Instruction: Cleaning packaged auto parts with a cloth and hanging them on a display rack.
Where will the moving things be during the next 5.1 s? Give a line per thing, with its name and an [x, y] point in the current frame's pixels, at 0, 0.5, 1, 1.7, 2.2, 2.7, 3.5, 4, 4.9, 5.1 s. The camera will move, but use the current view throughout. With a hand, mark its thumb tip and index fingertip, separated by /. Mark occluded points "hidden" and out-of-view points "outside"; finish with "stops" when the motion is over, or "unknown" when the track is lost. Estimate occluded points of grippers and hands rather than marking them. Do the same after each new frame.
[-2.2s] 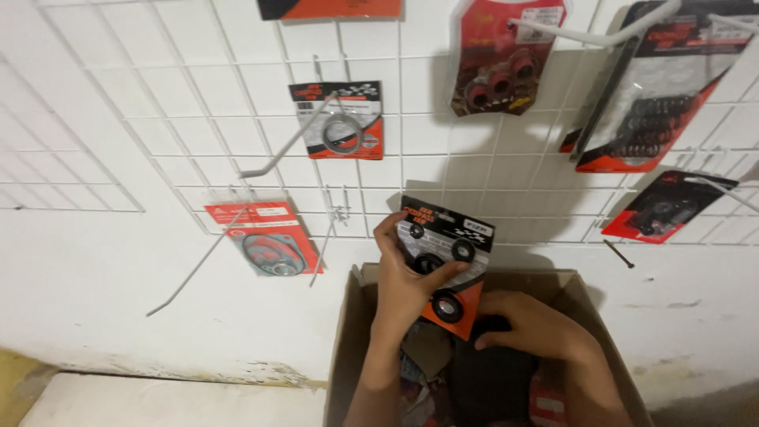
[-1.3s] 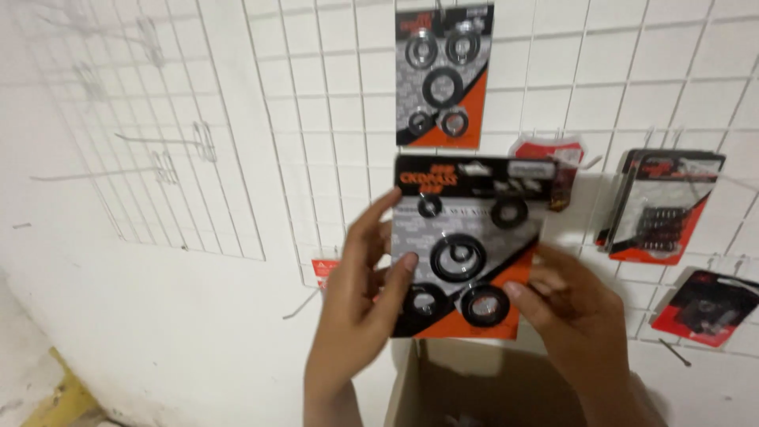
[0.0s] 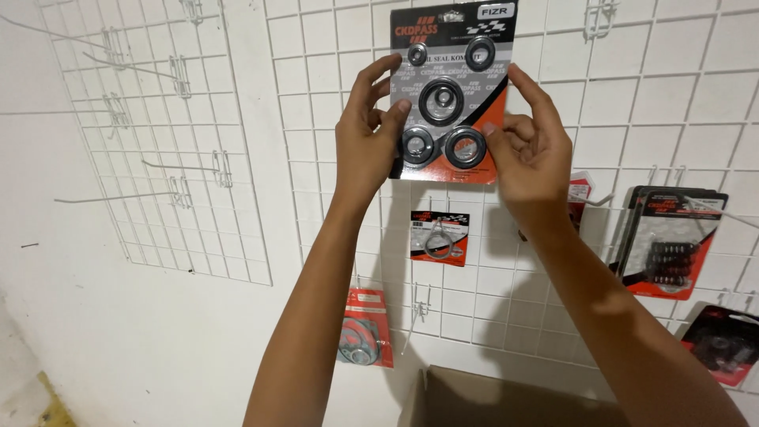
black and orange oil seal kit pack: [451, 94] [447, 101] [448, 114] [449, 171] stops
grey and yellow cloth: hidden hidden hidden hidden outside outside [554, 415] [555, 417] [579, 364] [558, 361]
red roller weights blister pack: hidden hidden hidden hidden hidden hidden outside outside [545, 380] [539, 347]
left hand: [408, 106]/[397, 59] [407, 110]/[400, 63] [418, 125]/[411, 85] [401, 221]/[399, 205] [471, 393]/[452, 363] outside/[502, 426] outside outside [523, 345]/[523, 344] [515, 351]/[522, 346]
right hand: [489, 131]/[517, 67] [482, 136]/[503, 78] [479, 142]/[494, 95] [478, 263]/[490, 216] outside outside [543, 406]/[544, 396] [554, 399]/[556, 377] [593, 399]/[574, 367] [577, 404]/[554, 366]

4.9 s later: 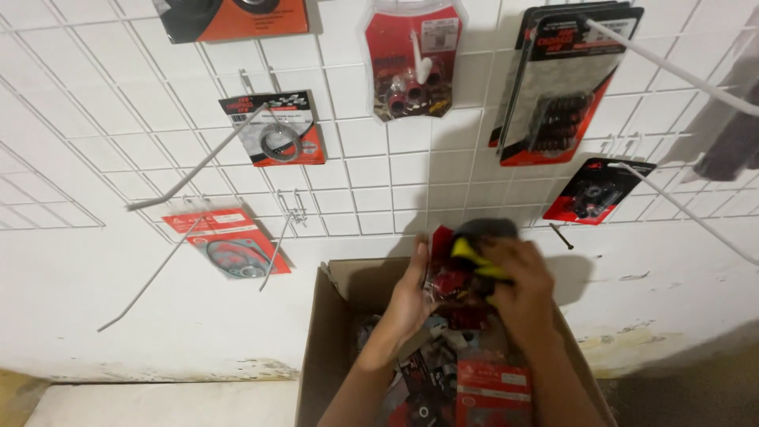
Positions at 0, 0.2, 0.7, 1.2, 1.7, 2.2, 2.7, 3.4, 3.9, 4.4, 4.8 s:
grey and yellow cloth: [483, 251] [461, 255] [493, 248] [468, 262] [495, 254] [457, 280] [494, 255] [500, 259] [491, 264] [495, 261] [483, 257]
red roller weights blister pack: [448, 270] [442, 236] [472, 291] [466, 285] [460, 279] [460, 246] [451, 276] [459, 280] [466, 289] [462, 284] [445, 278]
left hand: [422, 246]/[427, 229] [415, 252]/[425, 233] [445, 264]/[468, 262] [440, 267]/[456, 247] [433, 263]/[442, 247] [432, 280]/[433, 244] [403, 264]/[432, 238] [410, 275]/[458, 249] [448, 277]/[470, 250] [452, 276]/[469, 256] [396, 257]/[442, 231]
right hand: [495, 285]/[477, 258] [479, 295]/[455, 265] [507, 287]/[491, 250] [492, 301]/[464, 269] [511, 305]/[487, 272] [484, 322]/[456, 290] [506, 300]/[487, 264] [509, 289]/[495, 257] [507, 296]/[496, 258] [509, 294]/[503, 261] [497, 297]/[472, 279]

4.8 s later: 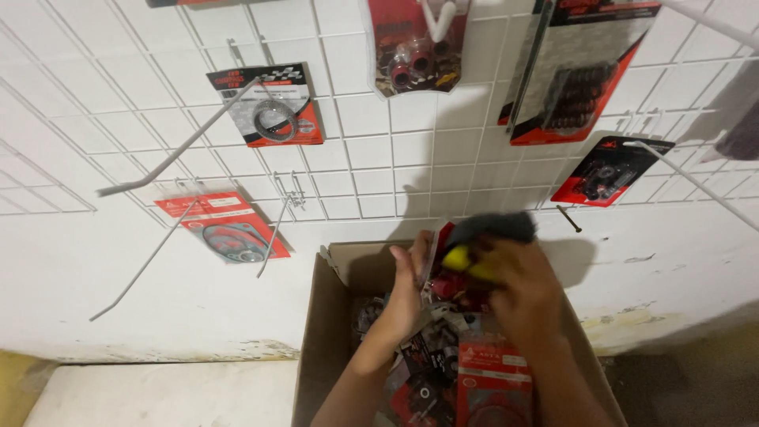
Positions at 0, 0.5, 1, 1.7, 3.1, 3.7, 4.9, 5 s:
grey and yellow cloth: [484, 247] [468, 263] [458, 273] [468, 267] [497, 247] [487, 258] [458, 268] [444, 280]
red roller weights blister pack: [445, 270] [446, 244] [458, 237] [431, 241] [453, 268] [458, 289] hidden hidden
left hand: [394, 249]/[441, 220] [398, 250]/[449, 237] [408, 251]/[459, 239] [399, 240]/[397, 224] [428, 247]/[455, 233] [438, 257]/[462, 240] [414, 254]/[454, 235] [420, 262]/[443, 238]
right hand: [498, 288]/[472, 270] [488, 301]/[469, 269] [480, 308]/[460, 277] [485, 304]/[462, 274] [513, 286]/[488, 258] [510, 301]/[489, 257] [467, 303]/[448, 289] [453, 306]/[432, 281]

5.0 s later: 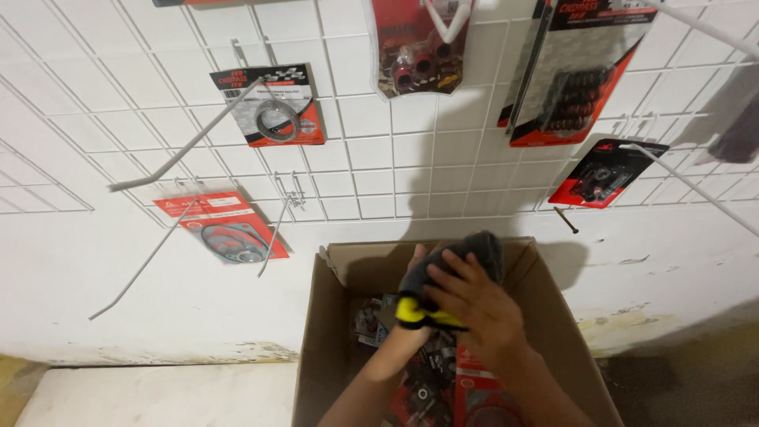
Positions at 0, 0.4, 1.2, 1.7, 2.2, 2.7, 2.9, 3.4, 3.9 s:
grey and yellow cloth: [445, 282] [450, 278] [471, 262] [470, 266] [450, 279] [484, 261] [453, 285] [488, 255] [459, 283]
red roller weights blister pack: hidden hidden [449, 300] [452, 307] [455, 302] [458, 296] [457, 294] [455, 287] [414, 267]
left hand: [421, 266]/[444, 242] [411, 251]/[449, 247] [417, 259]/[452, 243] [424, 258]/[458, 239] [428, 263]/[444, 246] [430, 259]/[465, 245] [441, 273]/[463, 248] [424, 263]/[463, 244] [417, 252]/[427, 244]
right hand: [454, 308]/[433, 283] [459, 307]/[439, 281] [481, 306]/[457, 276] [481, 305]/[456, 278] [469, 316]/[443, 272] [493, 300]/[475, 252] [453, 316]/[449, 287] [505, 293]/[495, 246] [478, 297]/[466, 256]

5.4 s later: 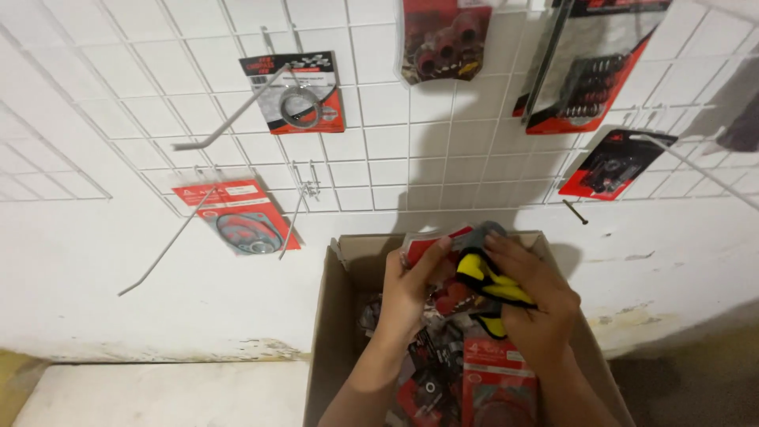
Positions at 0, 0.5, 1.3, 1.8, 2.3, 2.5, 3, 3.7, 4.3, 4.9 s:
grey and yellow cloth: [487, 273] [465, 275] [473, 248] [446, 273] [460, 256] [437, 292] [452, 291] [471, 248] [459, 270] [487, 241]
red roller weights blister pack: [441, 273] [413, 252] [424, 214] [403, 237] [404, 243] [405, 241] [416, 236] [449, 254] [441, 250] [467, 280]
left hand: [440, 242]/[445, 258] [399, 235]/[413, 226] [393, 178]/[425, 176] [367, 219]/[401, 204] [356, 234]/[408, 204] [358, 238]/[400, 202] [383, 240]/[392, 192] [422, 223]/[460, 210] [412, 218]/[452, 230] [430, 232]/[472, 226]
right hand: [502, 301]/[492, 252] [478, 319]/[455, 281] [485, 275]/[460, 255] [475, 308]/[437, 284] [490, 291]/[455, 258] [471, 312]/[439, 285] [457, 303]/[440, 279] [491, 272]/[467, 249] [472, 284]/[455, 276] [505, 273]/[484, 236]

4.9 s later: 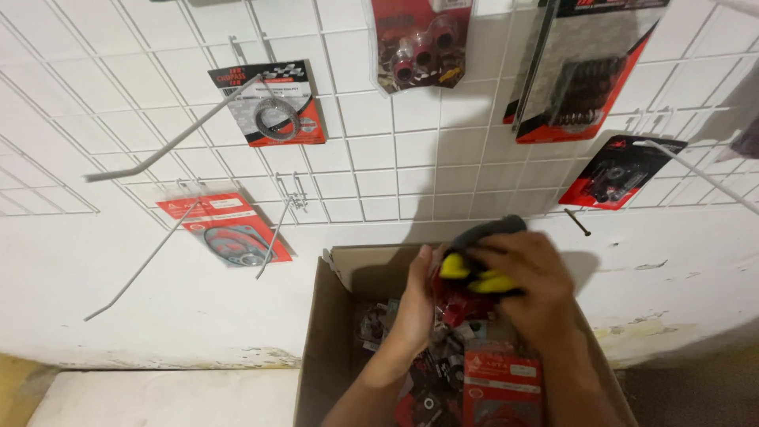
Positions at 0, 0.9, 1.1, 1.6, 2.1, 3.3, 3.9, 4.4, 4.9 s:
grey and yellow cloth: [478, 259] [455, 292] [473, 265] [469, 272] [450, 283] [463, 295] [431, 330] [455, 327] [468, 336]
red roller weights blister pack: [458, 299] [442, 284] [438, 281] [440, 270] hidden [424, 271] [413, 261] [422, 243] [429, 251]
left hand: [419, 248]/[464, 240] [424, 250]/[462, 255] [416, 241]/[464, 239] [420, 243]/[456, 238] [424, 254]/[450, 242] [380, 240]/[432, 215] [369, 252]/[408, 217] [413, 274]/[423, 218] [421, 268]/[427, 220]
right hand: [498, 292]/[474, 253] [470, 325]/[449, 306] [502, 304]/[467, 283] [496, 312]/[465, 286] [475, 313]/[448, 280] [493, 326]/[466, 308] [459, 352]/[428, 333] [453, 316]/[451, 278] [454, 303]/[450, 278]

